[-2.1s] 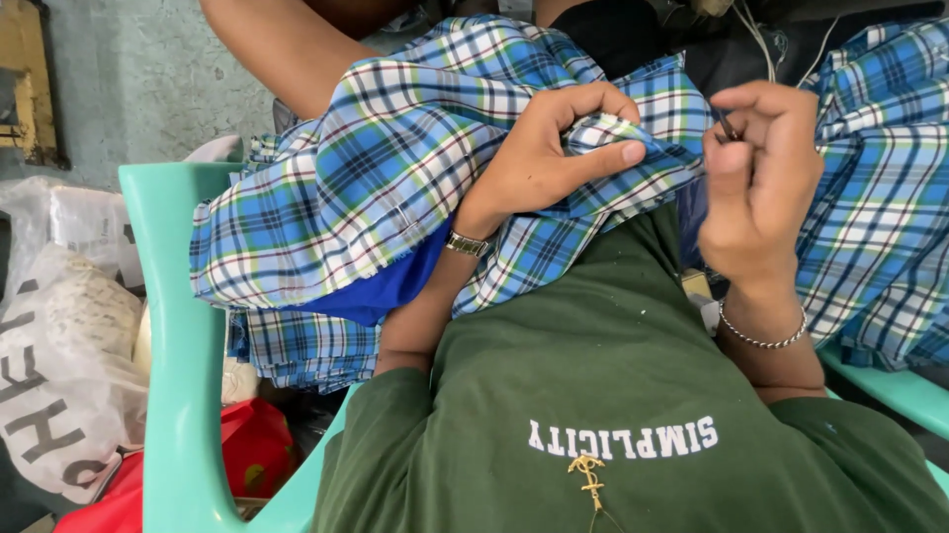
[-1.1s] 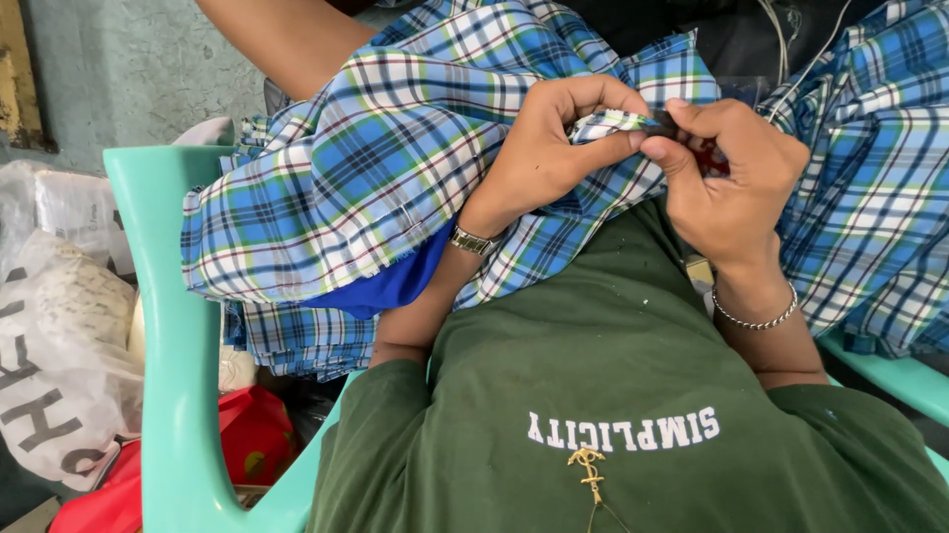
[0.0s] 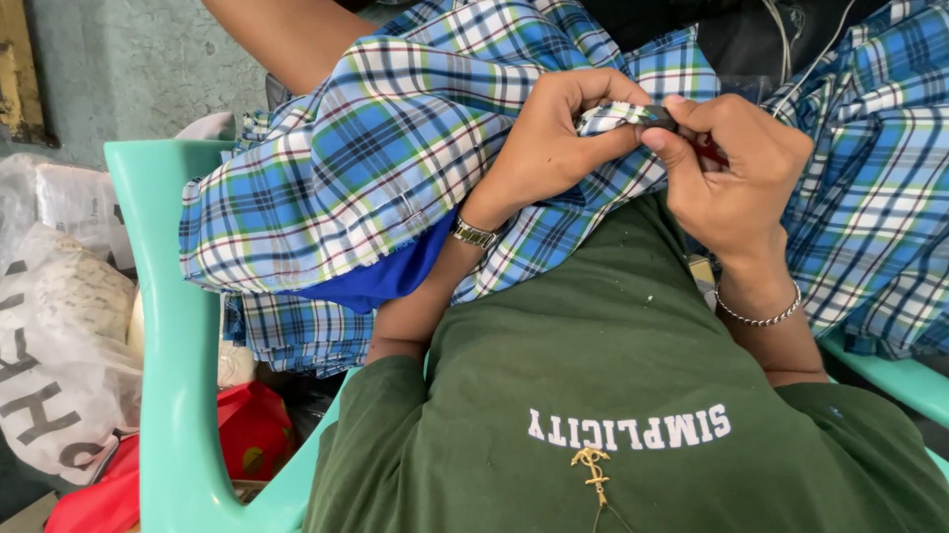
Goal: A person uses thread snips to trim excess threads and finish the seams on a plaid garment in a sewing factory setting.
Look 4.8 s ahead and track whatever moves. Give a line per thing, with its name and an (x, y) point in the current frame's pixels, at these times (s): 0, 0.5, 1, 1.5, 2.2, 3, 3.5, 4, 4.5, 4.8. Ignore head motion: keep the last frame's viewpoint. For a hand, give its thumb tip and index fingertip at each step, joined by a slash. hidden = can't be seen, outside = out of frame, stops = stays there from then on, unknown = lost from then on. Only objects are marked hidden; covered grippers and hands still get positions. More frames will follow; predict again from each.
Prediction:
blue plaid garment: (430, 142) (431, 140) (439, 138) (429, 112) (470, 92) (455, 119) stops
red thread snips with black blades: (692, 138) (689, 135) (699, 136) (809, 140) (811, 160) (771, 83) (738, 116) (744, 124) (737, 128) (733, 127)
left hand: (652, 123)/(656, 120) (650, 124)/(654, 121) (656, 132)/(656, 119) (587, 101)/(610, 83) (698, 97)/(676, 123) (671, 92)/(629, 92) (678, 101)/(675, 90) (670, 108)/(662, 104) stops
right hand: (647, 129)/(677, 119) (639, 132)/(678, 113) (651, 135)/(682, 99) (747, 124)/(763, 134) (753, 133)/(756, 135) (698, 94)/(775, 62) (694, 139)/(730, 90) (699, 135)/(733, 110) (695, 136)/(722, 111) (693, 133)/(721, 114)

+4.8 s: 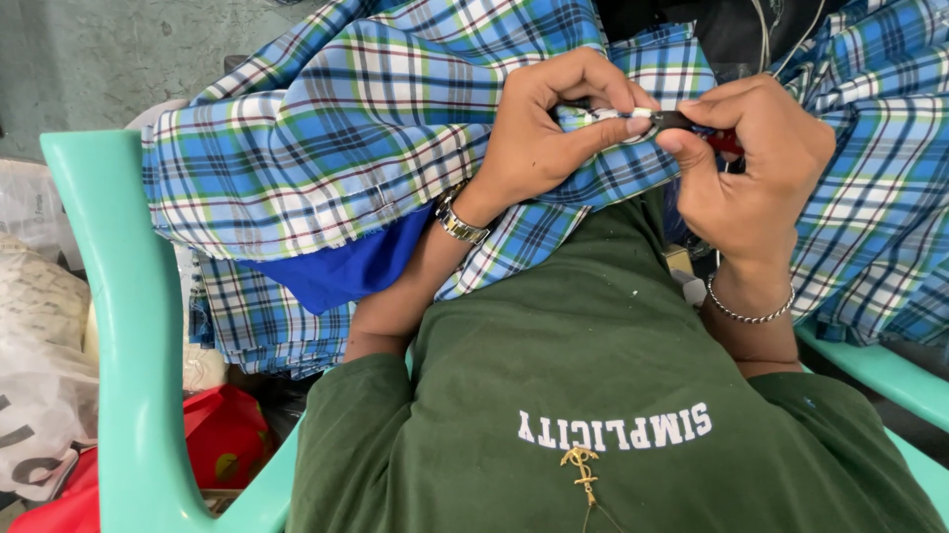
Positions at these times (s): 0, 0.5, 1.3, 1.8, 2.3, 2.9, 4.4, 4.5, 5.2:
red thread snips with black blades: (706, 133) (702, 133) (694, 135) (696, 134) (682, 139) (683, 135) (732, 118) (721, 105) (691, 124)
left hand: (645, 121)/(633, 111) (645, 126)/(634, 113) (649, 125)/(638, 115) (647, 127)/(638, 117) (639, 130)/(643, 121) (643, 133)/(644, 116) (639, 118)/(647, 115) (637, 112)/(643, 114) (641, 128)/(653, 119)
right hand: (667, 140)/(693, 118) (655, 146)/(687, 116) (654, 148)/(686, 121) (653, 134)/(682, 122) (642, 151)/(679, 126) (646, 133)/(676, 130) (667, 87)/(685, 123) (668, 104)/(687, 88) (657, 135)/(678, 104)

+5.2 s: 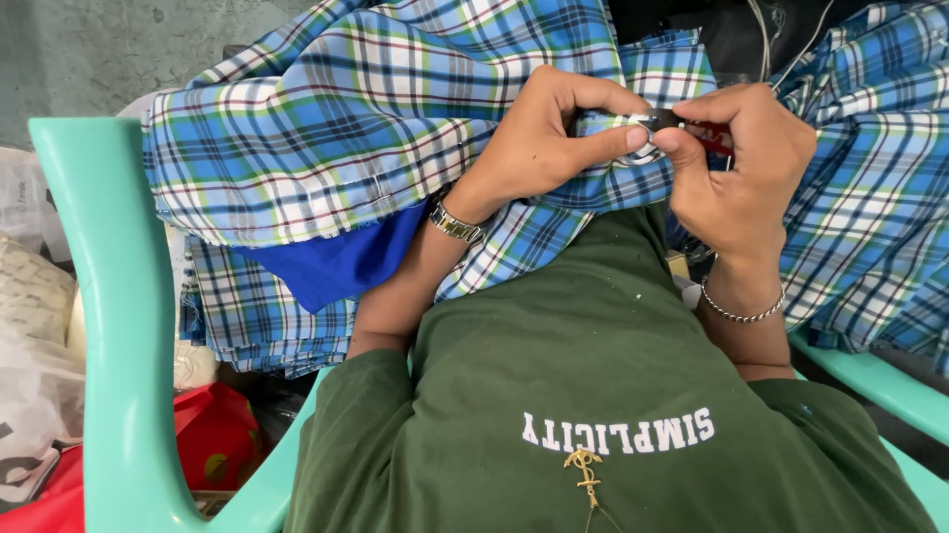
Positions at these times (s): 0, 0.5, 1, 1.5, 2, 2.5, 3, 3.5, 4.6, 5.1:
red thread snips with black blades: (697, 132) (693, 135) (688, 136) (743, 166) (714, 131) (694, 145) (716, 144) (707, 154) (692, 156) (693, 135)
left hand: (647, 134)/(659, 126) (650, 140)/(658, 136) (650, 136)/(654, 140) (648, 177)/(615, 163) (649, 153)/(651, 146) (649, 154)/(654, 150) (656, 163)/(652, 152) (649, 152)/(648, 142) (639, 146)/(646, 140) (644, 133)/(649, 128)
right hand: (662, 141)/(684, 111) (656, 148)/(684, 113) (654, 152)/(680, 114) (680, 166)/(687, 169) (688, 155)/(696, 107) (661, 164)/(685, 128) (683, 166)/(700, 113) (670, 173)/(695, 128) (654, 175)/(683, 136) (644, 150)/(679, 104)

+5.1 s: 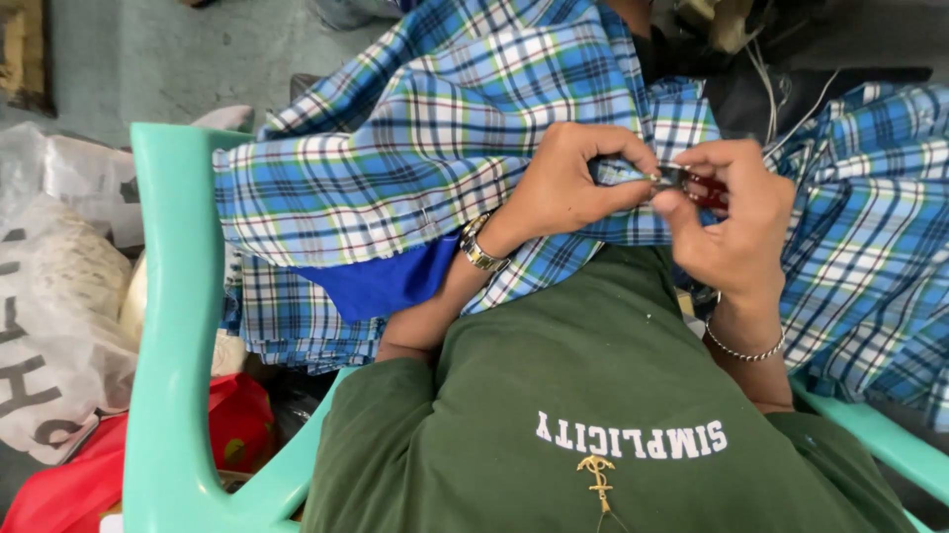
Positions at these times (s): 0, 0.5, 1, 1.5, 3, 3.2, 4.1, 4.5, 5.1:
blue plaid garment: (452, 155) (451, 128) (460, 155) (482, 134) (465, 154) (466, 153) (447, 162) stops
red thread snips with black blades: (695, 187) (713, 193) (837, 209) (798, 224) (723, 200) (720, 199) (721, 178) (697, 175) (714, 200)
left hand: (653, 182)/(658, 178) (641, 193)/(630, 182) (700, 192)/(694, 178) (688, 159)/(678, 182) (664, 193)/(648, 192) (664, 196)/(649, 192) (656, 179)/(661, 177) (663, 183)/(669, 178) (650, 190)/(643, 180)
right hand: (653, 196)/(685, 160) (664, 183)/(680, 211) (764, 181)/(776, 195) (735, 260)/(753, 181) (692, 213)/(735, 169) (691, 215)/(727, 170) (682, 194)/(710, 153) (666, 190)/(699, 158) (664, 183)/(687, 198)

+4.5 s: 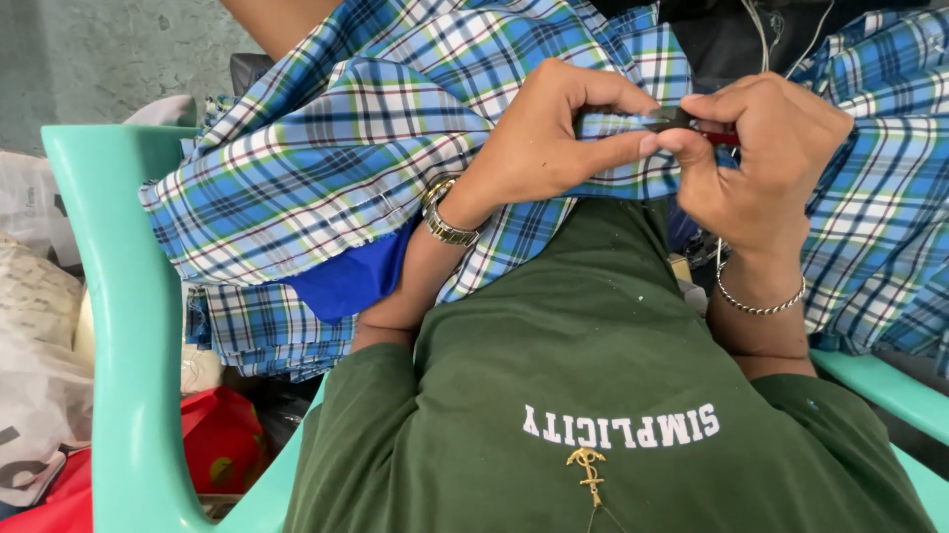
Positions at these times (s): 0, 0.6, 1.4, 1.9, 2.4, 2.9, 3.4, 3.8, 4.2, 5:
red thread snips with black blades: (700, 127) (718, 155) (688, 143) (679, 142) (675, 143) (669, 143) (662, 148) (692, 134) (713, 193) (699, 172)
left hand: (665, 140)/(670, 134) (650, 150)/(640, 138) (624, 145)/(640, 139) (624, 146)/(641, 140) (620, 149)/(635, 143) (624, 151)/(637, 149) (620, 158)/(636, 155) (627, 158)/(635, 154) (604, 128)/(598, 154) (595, 147)/(593, 165)
right hand: (667, 147)/(700, 107) (662, 140)/(687, 155) (647, 170)/(683, 116) (642, 162)/(681, 119) (639, 165)/(676, 125) (629, 163)/(669, 132) (626, 163)/(663, 139) (639, 180)/(666, 106) (676, 139)/(705, 184) (656, 203)/(708, 124)

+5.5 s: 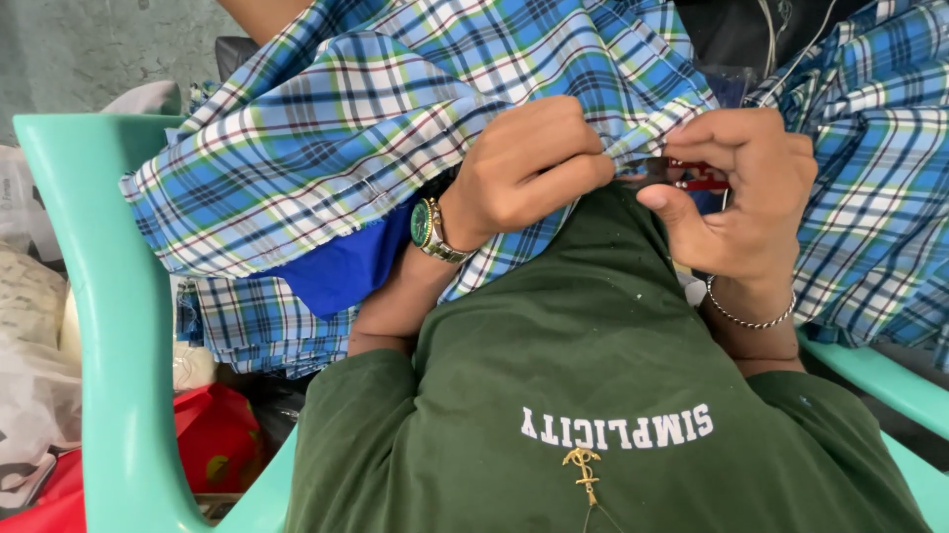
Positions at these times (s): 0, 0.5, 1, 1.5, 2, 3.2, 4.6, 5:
left hand: (612, 160)/(605, 163) (616, 157)/(603, 169) (618, 151)/(605, 167) (615, 145)/(600, 167) (601, 127)/(590, 157) (589, 135)/(584, 166) (587, 144)/(577, 168) (591, 147)/(576, 168)
right hand: (648, 204)/(683, 132) (646, 197)/(682, 142) (640, 199)/(680, 137) (633, 200)/(679, 131) (635, 192)/(680, 130) (623, 199)/(663, 129) (624, 196)/(669, 124) (618, 197)/(662, 129)

